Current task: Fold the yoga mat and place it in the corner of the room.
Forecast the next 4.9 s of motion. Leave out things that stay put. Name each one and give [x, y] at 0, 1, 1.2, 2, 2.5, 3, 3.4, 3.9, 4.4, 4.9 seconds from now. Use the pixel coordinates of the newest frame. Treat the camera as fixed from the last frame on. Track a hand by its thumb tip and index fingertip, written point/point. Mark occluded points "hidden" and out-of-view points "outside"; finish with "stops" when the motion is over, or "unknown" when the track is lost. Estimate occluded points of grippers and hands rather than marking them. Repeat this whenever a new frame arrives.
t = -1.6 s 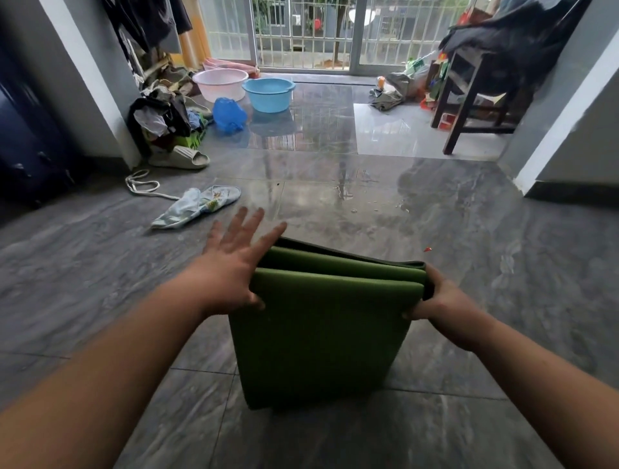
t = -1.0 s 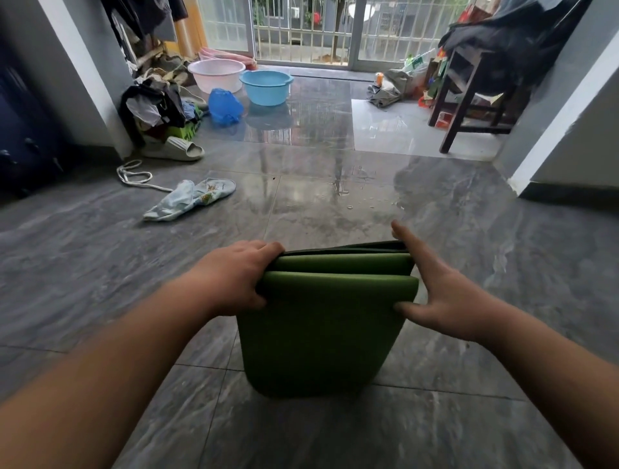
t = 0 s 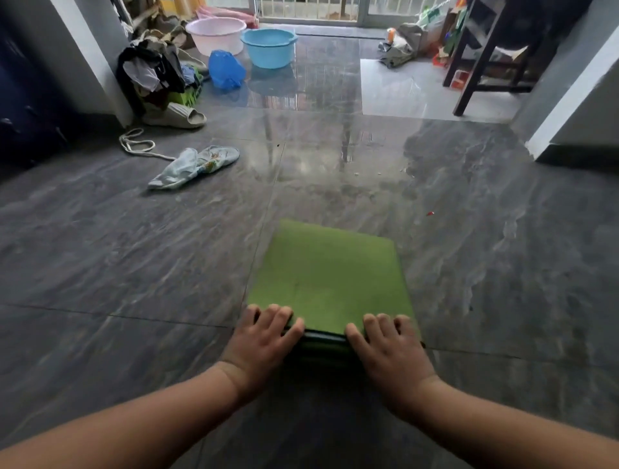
folded green yoga mat: [331, 290] [332, 350] [333, 349] [333, 350] [331, 350] [332, 340] [407, 201] hidden hidden hidden
left hand: [284, 343]/[296, 322] [318, 304]/[315, 276] [318, 309]/[315, 279] [296, 355]/[285, 321] [287, 346]/[258, 339] [286, 333]/[255, 322] [284, 193]/[213, 136] unknown
right hand: [370, 357]/[357, 327] [344, 308]/[350, 279] [343, 313]/[349, 282] [363, 361]/[374, 324] [365, 351]/[404, 326] [372, 338]/[401, 319] [530, 219]/[599, 163] unknown

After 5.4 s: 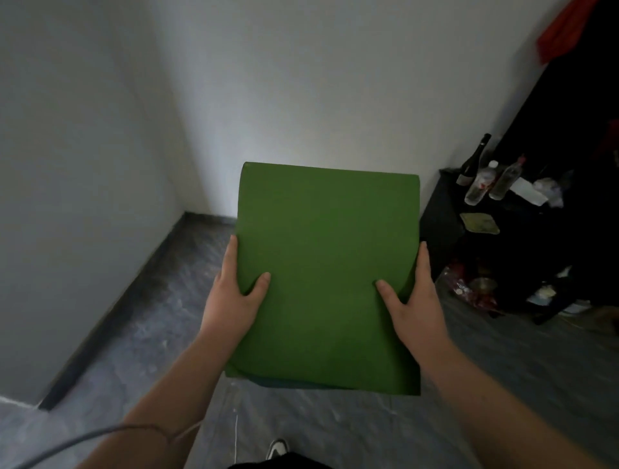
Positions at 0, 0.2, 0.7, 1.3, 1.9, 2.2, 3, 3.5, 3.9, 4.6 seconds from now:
folded green yoga mat: [327, 278] [337, 222] [367, 171] [349, 167] [339, 231] [336, 249] [335, 256] stops
left hand: [266, 272]/[229, 232] [288, 212]/[261, 177] [335, 163]/[318, 139] [329, 162]/[317, 143] [323, 228]/[314, 218] [323, 247]/[315, 236] [322, 253]/[314, 244] [326, 250]/[323, 241] [328, 250]/[326, 242] [327, 268]/[329, 261]
right hand: [378, 281]/[425, 239] [379, 227]/[423, 193] [395, 172]/[423, 150] [370, 166]/[387, 154] [353, 226]/[363, 223] [349, 246]/[359, 239] [348, 255]/[357, 247] [345, 249]/[349, 240] [342, 250]/[347, 244] [344, 268]/[346, 261]

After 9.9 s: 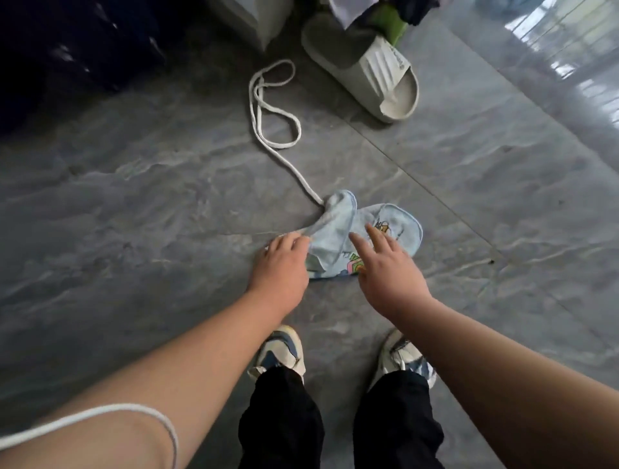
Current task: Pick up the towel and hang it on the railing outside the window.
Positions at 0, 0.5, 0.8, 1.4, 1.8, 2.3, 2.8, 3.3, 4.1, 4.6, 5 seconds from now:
light blue cartoon-print towel: [348, 237] [338, 245] [340, 252] hidden hidden hidden hidden hidden hidden hidden hidden
right hand: [364, 267]/[355, 229] [348, 247]/[341, 237] [370, 274]/[379, 258] unknown

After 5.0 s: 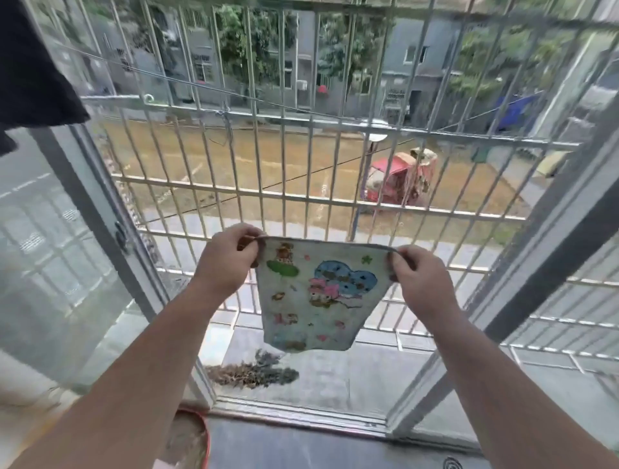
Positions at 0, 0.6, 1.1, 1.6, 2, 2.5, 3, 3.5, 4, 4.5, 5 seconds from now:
light blue cartoon-print towel: [319, 292] [332, 169] [335, 106] [328, 103] [328, 126] [323, 145] [324, 158] [324, 159] [327, 146] [329, 126] [324, 143]
left hand: [255, 240]/[265, 238] [284, 125]/[289, 123] [297, 53]/[301, 52] [301, 52]/[308, 33] [304, 93]/[309, 86] [308, 109]/[308, 112] [285, 140]/[289, 131] [290, 151]/[291, 152] [285, 117]/[288, 117] [295, 92]/[296, 90] [294, 115]/[294, 118]
right hand: [391, 255]/[386, 264] [381, 127]/[377, 134] [388, 56]/[383, 66] [381, 51]/[376, 47] [365, 85]/[363, 87] [352, 111]/[350, 116] [371, 150]/[372, 144] [362, 164]/[358, 160] [378, 125]/[373, 124] [375, 106]/[377, 102] [370, 127]/[366, 133]

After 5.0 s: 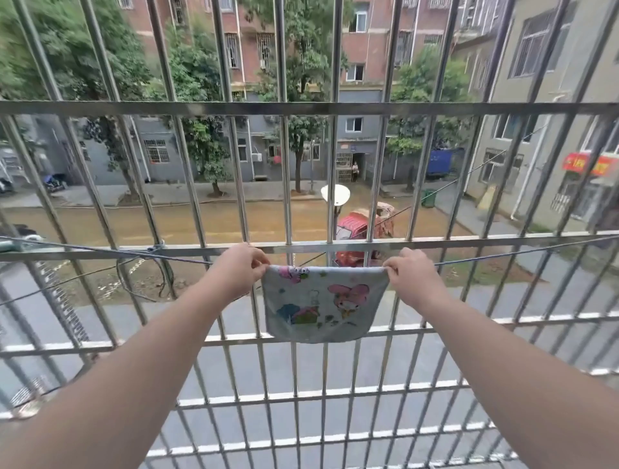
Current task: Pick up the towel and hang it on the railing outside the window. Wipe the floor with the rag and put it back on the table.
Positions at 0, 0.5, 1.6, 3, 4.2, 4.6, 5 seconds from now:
light blue cartoon-print towel: [324, 302] [347, 319] hidden hidden hidden hidden hidden
left hand: [267, 264]/[268, 266] [339, 293]/[354, 273] unknown
right hand: [391, 264]/[383, 270] [452, 321]/[444, 292] unknown

